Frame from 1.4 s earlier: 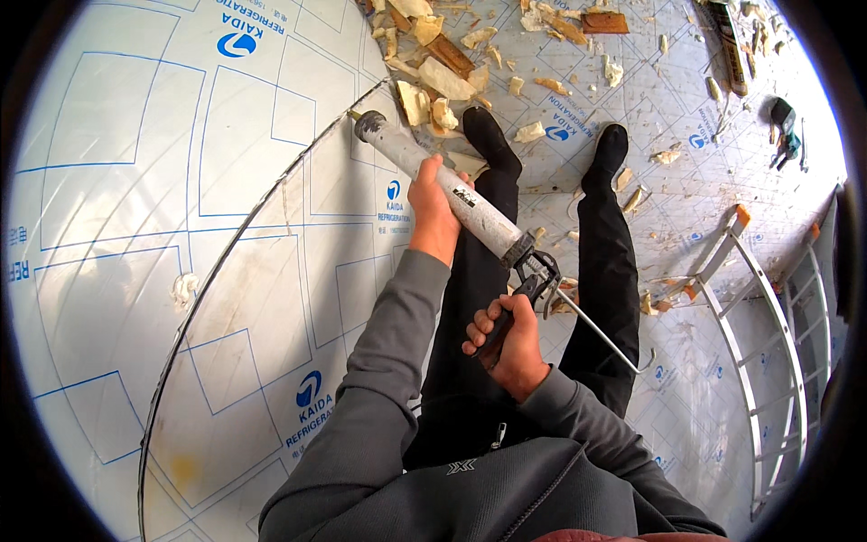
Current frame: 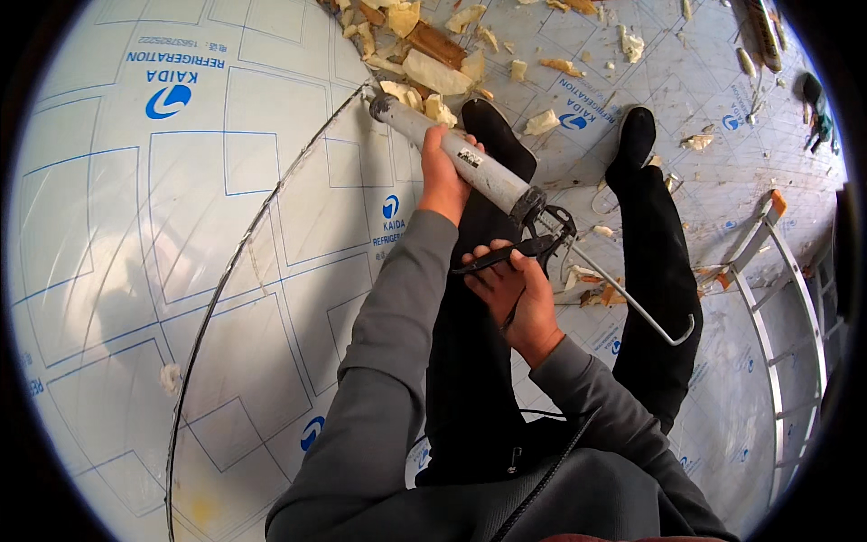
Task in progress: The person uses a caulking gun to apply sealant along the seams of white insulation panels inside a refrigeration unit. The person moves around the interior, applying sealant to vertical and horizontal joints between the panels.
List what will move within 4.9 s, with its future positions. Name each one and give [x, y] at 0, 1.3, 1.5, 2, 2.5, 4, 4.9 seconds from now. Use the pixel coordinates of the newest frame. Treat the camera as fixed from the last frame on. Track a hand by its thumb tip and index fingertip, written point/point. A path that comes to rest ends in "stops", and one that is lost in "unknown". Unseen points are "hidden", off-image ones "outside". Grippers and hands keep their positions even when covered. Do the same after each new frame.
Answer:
silver caulking gun: [488, 178] [485, 184] [479, 176] [535, 255] [720, 446] hidden hidden
left hand: [442, 123]/[457, 131] [439, 128]/[456, 141] [436, 123]/[452, 134] [467, 195]/[487, 201] [684, 483]/[687, 414] unknown
right hand: [519, 254]/[496, 246] [510, 263]/[486, 263] [505, 255]/[481, 255] [606, 360]/[574, 364] [777, 469]/[752, 457] unknown

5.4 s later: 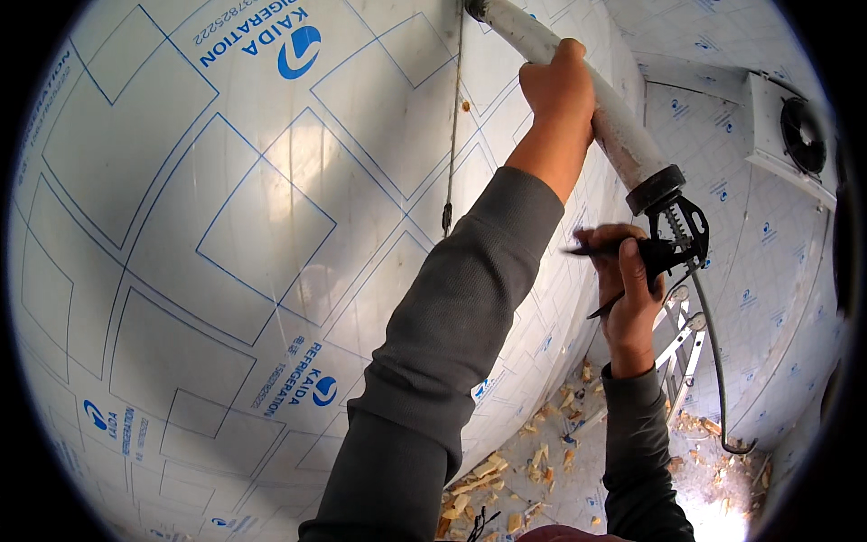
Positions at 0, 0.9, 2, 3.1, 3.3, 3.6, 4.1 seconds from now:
silver caulking gun: [619, 131] [604, 201] [581, 251] [545, 330] [541, 341] [530, 357] [516, 383]
left hand: [578, 43]/[561, 61] [576, 110]/[560, 123] [559, 159]/[548, 170] [546, 257]/[536, 259] [544, 274]/[533, 274] [538, 297]/[526, 294] [524, 323]/[514, 325]
right hand: [626, 238]/[611, 238] [601, 311]/[596, 320] [573, 362]/[571, 364] [531, 419]/[532, 421] [528, 429]/[529, 432] [519, 442]/[518, 445] [513, 461]/[510, 458]

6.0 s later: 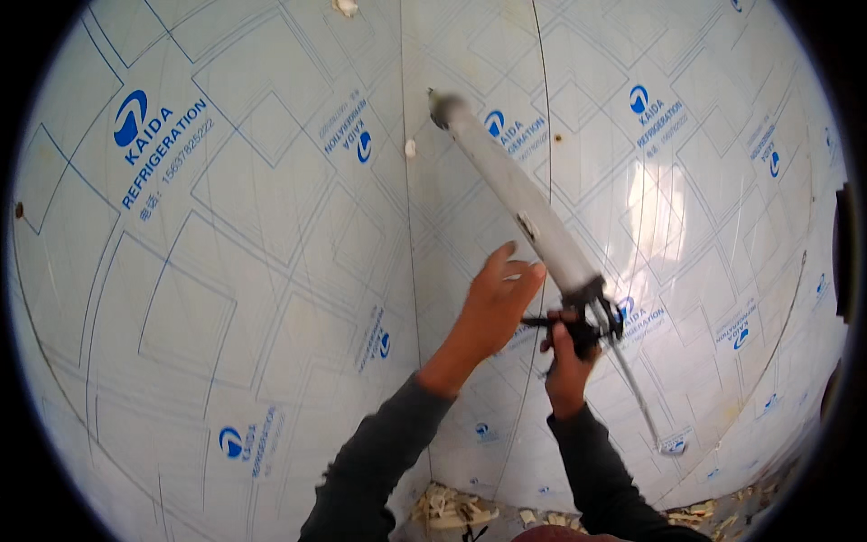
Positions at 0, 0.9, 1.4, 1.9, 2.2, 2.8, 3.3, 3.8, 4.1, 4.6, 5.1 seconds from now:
silver caulking gun: [542, 228] [462, 25] [439, 20] [435, 22] [448, 35] [444, 64] [441, 89] [448, 109] [446, 121] [442, 141] [440, 183]
left hand: [537, 280]/[520, 264] [352, 468]/[355, 468] [393, 358]/[393, 348] [426, 32]/[395, 30] [469, 21]/[440, 13] [452, 50]/[429, 37] [444, 63]/[419, 52] [446, 77]/[422, 63] [446, 89]/[420, 76] [447, 109]/[419, 95] [441, 139]/[411, 122]
right hand: [563, 328]/[561, 318] [484, 55]/[482, 59] [454, 51]/[456, 56] [441, 58]/[442, 64] [442, 68]/[440, 74] [438, 115]/[436, 123] [435, 146]/[434, 151] [440, 168]/[441, 169] [434, 183]/[439, 183] [431, 206]/[432, 208] [428, 254]/[428, 256]

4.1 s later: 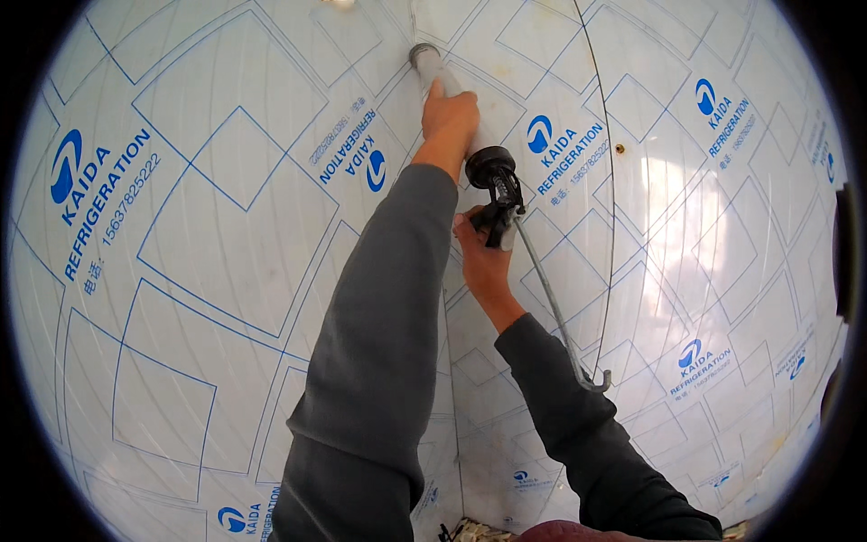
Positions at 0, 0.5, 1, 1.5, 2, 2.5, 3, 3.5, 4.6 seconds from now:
silver caulking gun: [473, 135] [469, 162] [470, 216] [471, 245] [474, 265] [470, 286] [470, 301] [468, 321] [470, 347]
left hand: [470, 95]/[436, 81] [473, 120]/[437, 104] [468, 160]/[428, 140] [470, 182]/[431, 162] [471, 201]/[433, 181] [471, 220]/[431, 199] [470, 237]/[432, 212] [470, 255]/[434, 231] [474, 290]/[439, 265]
right hand: [462, 219]/[468, 217] [459, 247]/[461, 250] [457, 307]/[456, 309] [456, 337]/[460, 339] [460, 352]/[457, 350] [456, 369]/[454, 371] [455, 381]/[452, 384] [452, 396]/[451, 401] [456, 426]/[453, 422]

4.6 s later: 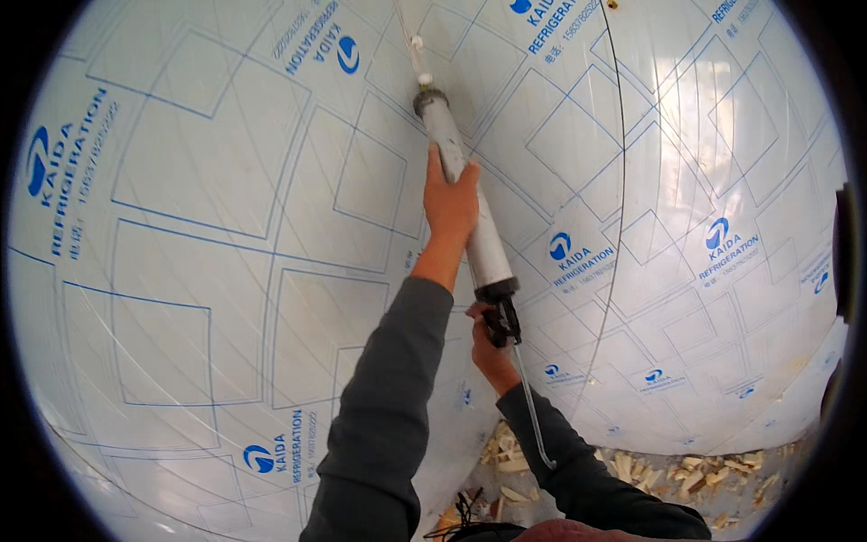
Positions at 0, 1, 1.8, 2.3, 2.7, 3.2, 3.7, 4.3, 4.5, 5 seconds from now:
silver caulking gun: [480, 228] [486, 280] [497, 306] [500, 323] [501, 332] [503, 347] [505, 356] [505, 375] [507, 383] [501, 400]
left hand: [473, 163]/[433, 145] [489, 224]/[450, 206] [502, 260]/[462, 243] [503, 283]/[466, 265] [507, 298]/[472, 277] [508, 318]/[475, 299] [509, 328]/[478, 309] [512, 351]/[483, 336] [512, 360]/[486, 345] [515, 377]/[486, 362]
right hand: [477, 318]/[473, 314] [491, 354]/[492, 350] [500, 365]/[501, 357] [501, 370]/[502, 366] [498, 372]/[498, 371] [497, 388]/[499, 385] [502, 392]/[502, 392] [503, 407]/[502, 405] [504, 413]/[504, 411] [497, 429]/[502, 421]

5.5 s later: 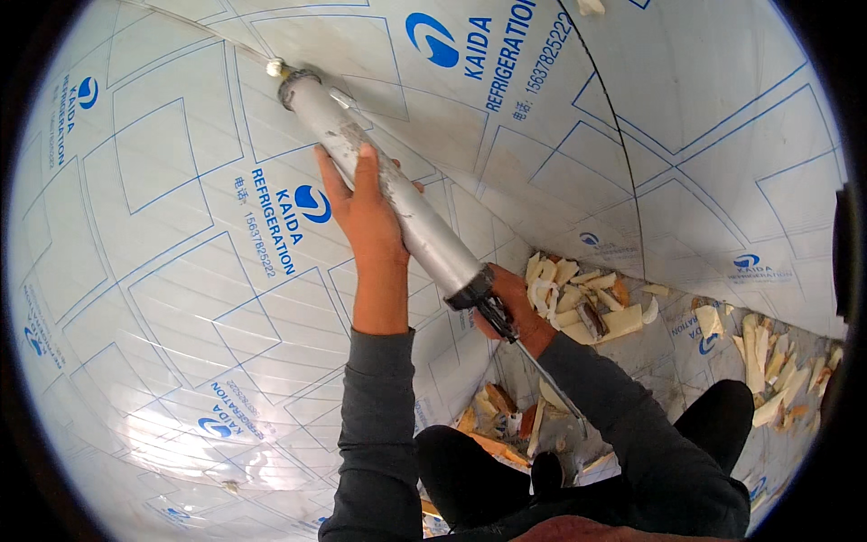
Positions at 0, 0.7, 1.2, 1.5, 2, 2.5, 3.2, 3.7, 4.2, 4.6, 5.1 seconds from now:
silver caulking gun: [420, 228] [469, 245] [488, 254] [487, 259] [496, 277] [530, 295] [546, 308] [523, 297] [534, 292] [536, 298] [531, 299]
left hand: [375, 148]/[329, 150] [441, 187]/[389, 182] [465, 206]/[415, 199] [468, 209]/[416, 201] [477, 223]/[426, 216] [511, 250]/[466, 241] [500, 262]/[528, 252] [520, 291]/[552, 285] [528, 286]/[554, 282] [532, 295]/[556, 289] [524, 290]/[552, 288]
right hand: [472, 310]/[474, 292] [519, 297]/[513, 284] [535, 296]/[526, 290] [531, 302]/[524, 294] [533, 330]/[532, 304] [565, 337]/[563, 328] [633, 385]/[617, 345] [584, 333]/[559, 298] [581, 303]/[557, 285] [579, 308]/[569, 296] [582, 313]/[577, 303]

